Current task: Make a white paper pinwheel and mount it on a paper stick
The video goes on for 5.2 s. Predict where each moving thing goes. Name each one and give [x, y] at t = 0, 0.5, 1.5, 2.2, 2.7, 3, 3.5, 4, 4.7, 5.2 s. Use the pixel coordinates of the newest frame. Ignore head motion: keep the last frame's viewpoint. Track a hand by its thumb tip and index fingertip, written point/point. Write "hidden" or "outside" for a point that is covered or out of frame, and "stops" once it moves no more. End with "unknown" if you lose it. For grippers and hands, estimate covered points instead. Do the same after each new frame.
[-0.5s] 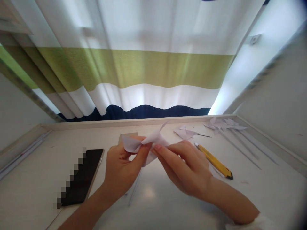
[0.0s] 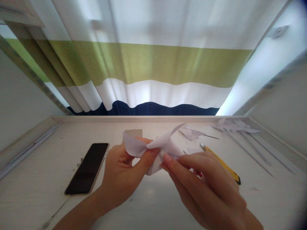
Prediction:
white paper pinwheel: [156, 148] [158, 149] [159, 153] [162, 156] [164, 158] [165, 159] [165, 162] [163, 155] [165, 154] [164, 152]
left hand: [155, 152]/[160, 149] [155, 152]/[159, 148] [157, 152]/[162, 152] [154, 156]/[164, 156] [156, 156]/[164, 156] [157, 158]/[165, 155] [156, 159]/[163, 154] [160, 153]/[161, 150] [164, 153]/[163, 152] [162, 151]/[164, 151]
right hand: [178, 177]/[166, 160] [173, 178]/[165, 164] [172, 171]/[170, 162] [164, 183]/[165, 150] [165, 183]/[170, 153] [165, 184]/[171, 153] [168, 188]/[173, 155] [166, 181]/[171, 148] [163, 174]/[170, 150] [163, 170]/[171, 146]

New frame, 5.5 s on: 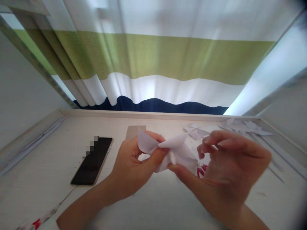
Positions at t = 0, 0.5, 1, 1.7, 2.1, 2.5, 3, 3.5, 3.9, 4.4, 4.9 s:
left hand: [166, 148]/[165, 147] [164, 147]/[167, 145] [161, 145]/[167, 142] [163, 145]/[169, 141] [163, 145]/[169, 141] [162, 144]/[168, 141] stops
right hand: [177, 164]/[220, 145] [184, 166]/[175, 160] [178, 163]/[175, 155] [174, 160]/[173, 152] [175, 157]/[170, 150] [173, 159]/[171, 153] [174, 158]/[175, 151] [176, 157]/[170, 153] [177, 157]/[173, 157] [177, 157]/[173, 155] [177, 152]/[171, 149]

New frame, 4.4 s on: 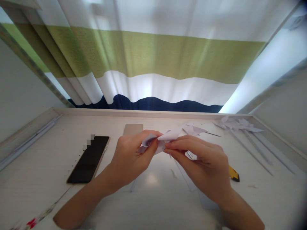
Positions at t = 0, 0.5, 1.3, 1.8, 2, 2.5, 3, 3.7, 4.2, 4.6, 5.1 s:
white paper pinwheel: [161, 139] [160, 139] [159, 136] [159, 136] [158, 136] [169, 167] [172, 202] [173, 211] stops
left hand: [157, 141]/[162, 138] [156, 140]/[163, 137] [155, 138]/[160, 135] [156, 137]/[160, 135] [157, 137]/[161, 134] [171, 170]/[173, 174] [173, 207]/[178, 211] [171, 216]/[177, 220] [169, 218]/[175, 222] [171, 220]/[177, 222] [172, 219]/[177, 222]
right hand: [171, 152]/[167, 150] [172, 148]/[166, 145] [171, 148]/[162, 146] [169, 143]/[166, 141] [170, 146]/[165, 144] [182, 183]/[174, 179] [182, 218]/[175, 215] [182, 220]/[177, 216] [181, 227]/[177, 222] [183, 229]/[178, 224] [184, 228]/[179, 223]

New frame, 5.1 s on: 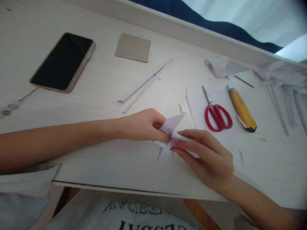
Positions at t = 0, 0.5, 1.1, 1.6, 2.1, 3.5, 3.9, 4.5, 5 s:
white paper pinwheel: [171, 136] [170, 136] [170, 136] [170, 138] [170, 139] [171, 139] [172, 139] [173, 135] [182, 126]
left hand: [167, 142]/[174, 145] [166, 141]/[170, 136] [167, 142]/[169, 134] [166, 142]/[169, 132] [167, 141]/[171, 130] [168, 141]/[170, 129] [168, 141]/[171, 129] [171, 140]/[169, 125] [183, 139]/[169, 134]
right hand: [179, 150]/[176, 146] [179, 149]/[175, 144] [177, 148]/[174, 144] [176, 149]/[173, 152] [179, 151]/[175, 150] [181, 144]/[180, 142] [182, 145]/[180, 142] [182, 139]/[183, 137] [189, 134]/[192, 132]

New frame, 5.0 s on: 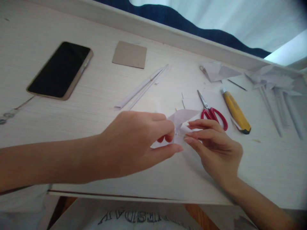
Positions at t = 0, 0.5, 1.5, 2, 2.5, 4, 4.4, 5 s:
white paper pinwheel: [178, 131] [178, 131] [181, 131] [182, 132] [184, 131] [180, 138] [180, 139] [178, 142]
left hand: [179, 145]/[165, 140] [176, 146]/[169, 143] [176, 146]/[178, 142] [175, 143]/[179, 143] [174, 142]/[179, 140] [173, 146]/[178, 138] [171, 149]/[171, 136] [175, 145]/[179, 142]
right hand: [185, 139]/[188, 137] [187, 147]/[189, 145] [188, 150]/[190, 147] [186, 153]/[188, 150] [184, 156]/[187, 153] [179, 151]/[182, 151] [181, 155]/[186, 157] [180, 157]/[182, 156]

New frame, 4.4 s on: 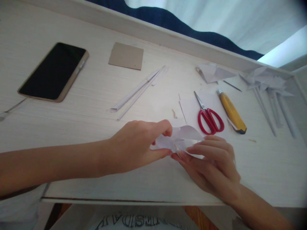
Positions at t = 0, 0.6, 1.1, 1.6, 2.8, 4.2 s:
white paper pinwheel: [177, 141] [175, 144] [175, 145] [175, 144] [173, 145] [173, 142]
left hand: [169, 151]/[169, 138] [172, 147]/[176, 144] [174, 150]/[179, 148] [169, 147]/[178, 143] [168, 147]/[174, 149] [172, 155]/[174, 150]
right hand: [178, 157]/[184, 159] [177, 159]/[179, 159] [175, 160]/[177, 158] [175, 159]/[178, 160] [174, 157]/[175, 157] [175, 163]/[177, 156]

